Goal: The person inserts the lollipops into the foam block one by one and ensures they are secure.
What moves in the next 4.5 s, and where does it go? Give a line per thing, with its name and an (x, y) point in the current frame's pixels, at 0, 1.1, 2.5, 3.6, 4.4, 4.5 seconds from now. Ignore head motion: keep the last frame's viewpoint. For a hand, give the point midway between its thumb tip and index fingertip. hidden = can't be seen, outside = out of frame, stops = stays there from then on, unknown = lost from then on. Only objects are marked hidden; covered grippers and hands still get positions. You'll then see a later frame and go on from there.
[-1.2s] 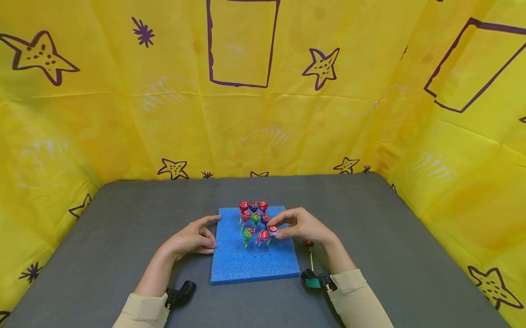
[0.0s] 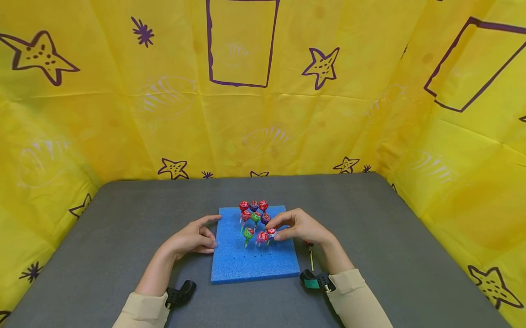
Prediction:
right hand: (267, 235) (281, 228) (303, 233) (304, 244) stops

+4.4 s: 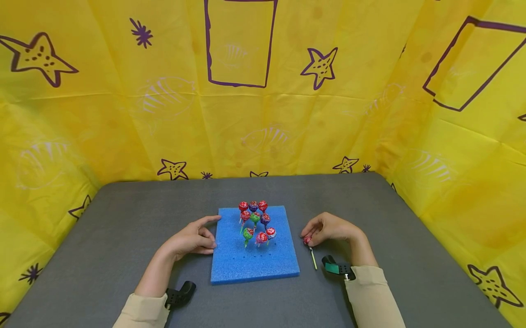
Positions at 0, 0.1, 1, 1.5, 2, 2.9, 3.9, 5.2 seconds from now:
dark red lollipop with yellow stick: (308, 241) (308, 240) (303, 227) (299, 223) (295, 225) (290, 224) (282, 226) (279, 231)
right hand: (303, 243) (303, 242) (299, 229) (295, 226) (290, 228) (286, 226) (278, 230) (275, 233)

